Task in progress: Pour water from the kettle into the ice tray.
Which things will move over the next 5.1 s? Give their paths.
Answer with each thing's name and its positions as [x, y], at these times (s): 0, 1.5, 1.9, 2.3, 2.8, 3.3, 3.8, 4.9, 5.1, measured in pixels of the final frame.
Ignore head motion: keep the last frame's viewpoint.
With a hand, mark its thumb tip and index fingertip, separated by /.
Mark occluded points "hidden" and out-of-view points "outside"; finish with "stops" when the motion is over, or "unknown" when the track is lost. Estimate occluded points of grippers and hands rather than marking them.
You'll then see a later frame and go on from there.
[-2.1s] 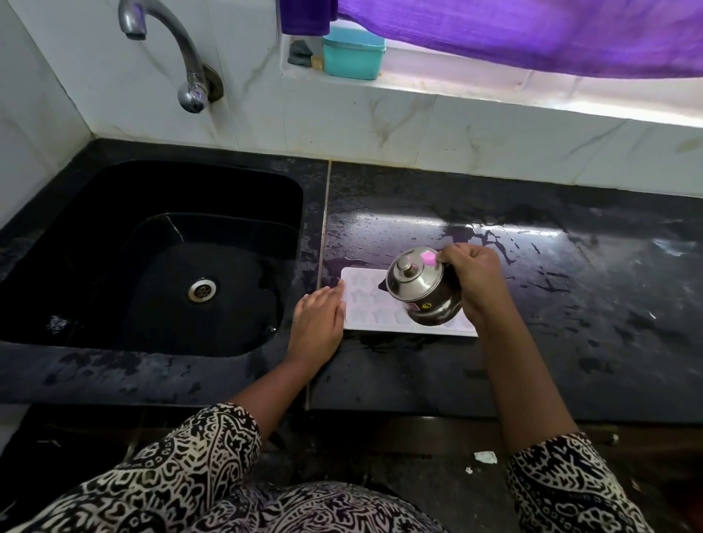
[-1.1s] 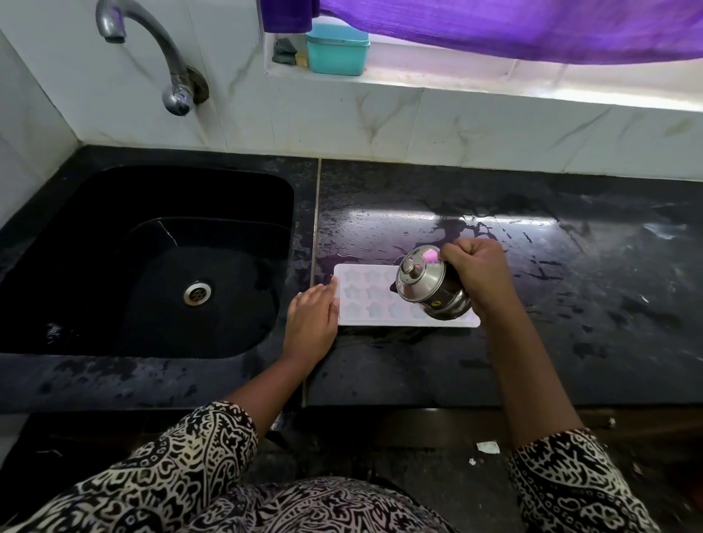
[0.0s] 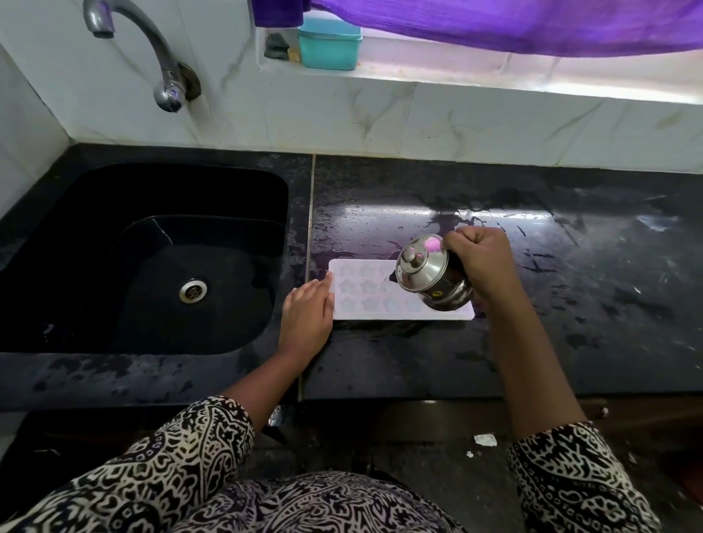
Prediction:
small steel kettle: [432, 273] [451, 281] [453, 278] [452, 277] [453, 276] [461, 277] [465, 284] [477, 283] [479, 282]
right hand: [442, 237]/[459, 255] [461, 250]/[470, 267] [465, 245]/[480, 263] [464, 244]/[475, 262] [466, 240]/[475, 259] [484, 247]/[496, 258] [478, 253]/[487, 269] [488, 247]/[504, 273] [490, 246]/[509, 267]

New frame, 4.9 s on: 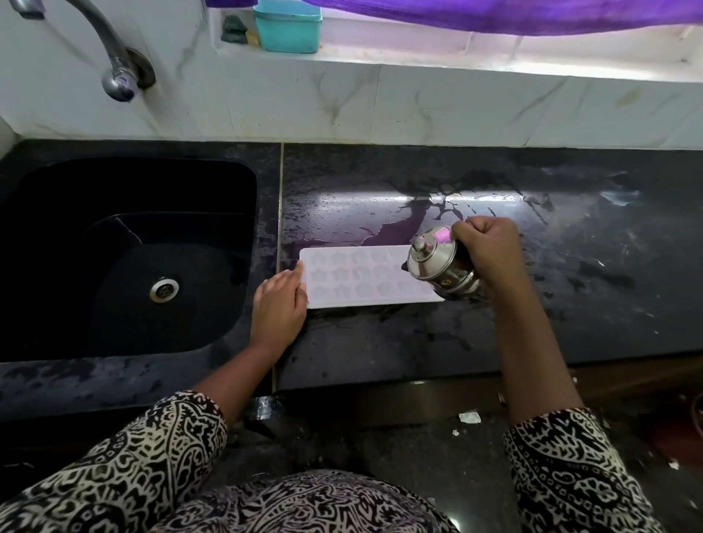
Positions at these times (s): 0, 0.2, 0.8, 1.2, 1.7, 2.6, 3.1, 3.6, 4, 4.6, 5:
small steel kettle: [443, 263] [445, 262] [452, 257] [445, 263] [462, 259] [470, 256] [471, 259] [475, 260] [483, 264] stops
right hand: [452, 227]/[467, 251] [454, 225]/[472, 245] [466, 225]/[483, 236] [448, 227]/[466, 243] [477, 228]/[489, 237] [471, 221]/[493, 239] [473, 223]/[491, 243] [483, 228]/[500, 242] [495, 233]/[510, 246] [490, 233]/[510, 250] [490, 230]/[507, 247]

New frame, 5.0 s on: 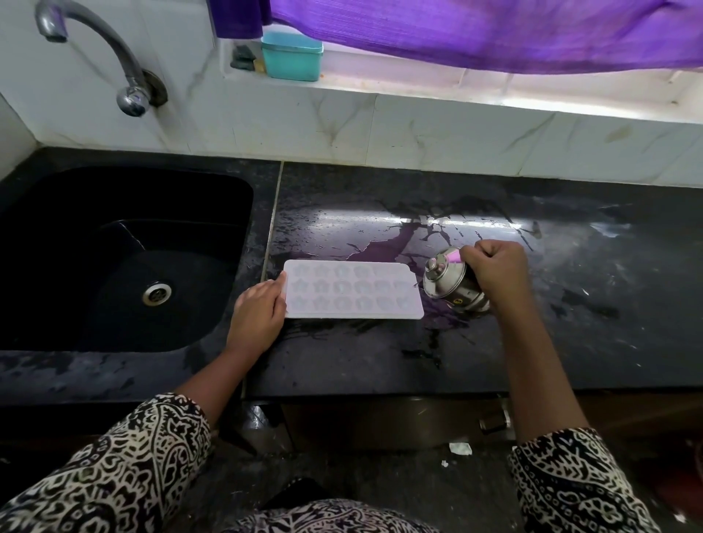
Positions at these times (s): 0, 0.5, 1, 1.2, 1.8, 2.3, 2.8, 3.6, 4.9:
small steel kettle: [455, 280] [456, 282] [458, 281] [455, 282] [449, 275] [368, 220] [334, 217] stops
right hand: [462, 250]/[476, 267] [465, 249]/[477, 268] [477, 253]/[491, 266] [470, 252]/[483, 267] [475, 248]/[480, 255] [393, 201]/[397, 201] [354, 207]/[355, 203] [381, 217]/[385, 218] [415, 291]/[411, 288]

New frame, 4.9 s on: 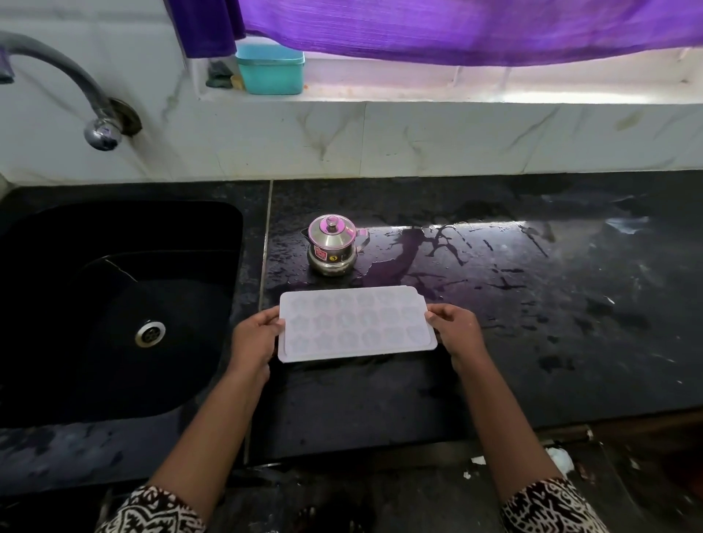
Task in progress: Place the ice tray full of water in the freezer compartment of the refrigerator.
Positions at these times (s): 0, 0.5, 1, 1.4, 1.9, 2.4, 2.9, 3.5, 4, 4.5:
white plastic ice tray: [356, 323] [362, 319] [387, 349] [419, 421] outside outside hidden hidden hidden hidden
left hand: [282, 325]/[285, 311] [285, 318]/[288, 301] [302, 324]/[311, 308] [330, 361]/[345, 344] [426, 500]/[447, 481] outside unknown
right hand: [426, 317]/[422, 314] [439, 312]/[436, 307] [478, 367]/[475, 362] [529, 490]/[525, 477] outside unknown

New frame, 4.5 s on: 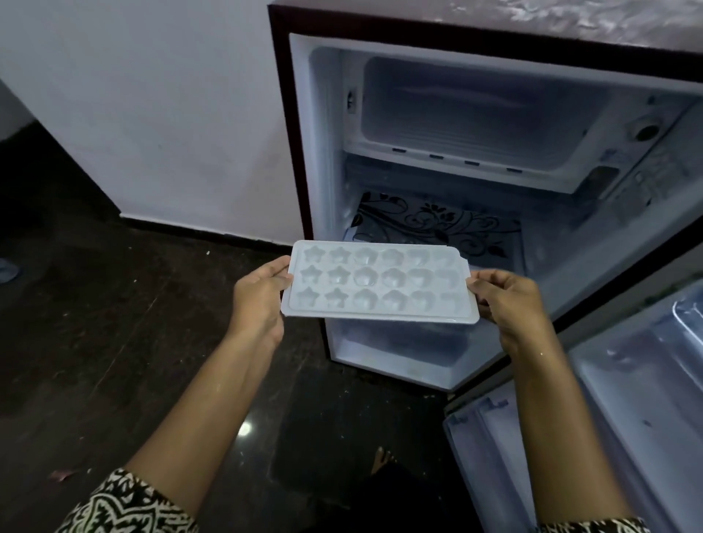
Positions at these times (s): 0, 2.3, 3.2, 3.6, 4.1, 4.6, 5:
white plastic ice tray: [380, 281] [463, 127] [459, 117] [462, 114] stops
maroon refrigerator door: [626, 418] [626, 418] [626, 418] [626, 418] [626, 418] [626, 418] outside
left hand: [288, 280]/[290, 260] [410, 114]/[399, 91] [422, 141]/[408, 110] [427, 139]/[408, 110] [452, 230]/[435, 206] outside outside
right hand: [469, 279]/[465, 278] [540, 140]/[537, 134] [495, 154]/[514, 129] [495, 156]/[514, 130] [500, 230]/[507, 213] outside outside

